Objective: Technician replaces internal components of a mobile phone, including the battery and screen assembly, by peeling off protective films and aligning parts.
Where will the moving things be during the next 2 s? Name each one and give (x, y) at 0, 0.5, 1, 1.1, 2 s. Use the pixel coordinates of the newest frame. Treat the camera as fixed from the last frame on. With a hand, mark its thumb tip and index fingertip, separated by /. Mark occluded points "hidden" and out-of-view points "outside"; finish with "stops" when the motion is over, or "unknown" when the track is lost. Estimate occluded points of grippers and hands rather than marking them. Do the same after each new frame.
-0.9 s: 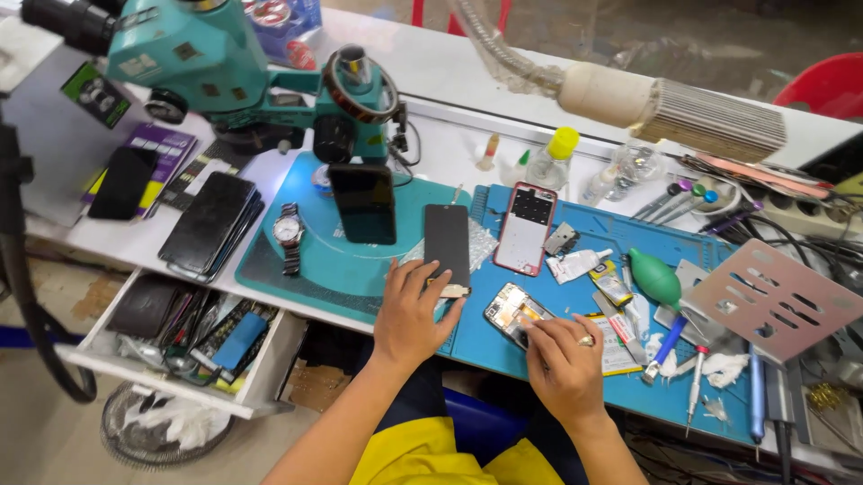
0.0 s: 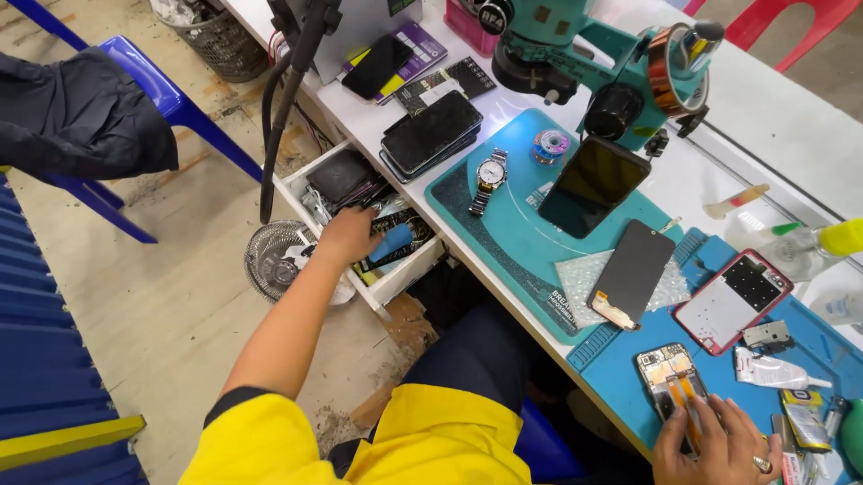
black screen protector package with white label: (387, 234) (376, 235) (363, 225) (370, 224) (405, 214)
left hand: (386, 235)/(376, 215) (375, 223)/(374, 226) (331, 204)/(334, 214) (331, 207)/(335, 215) (367, 200)/(369, 205)

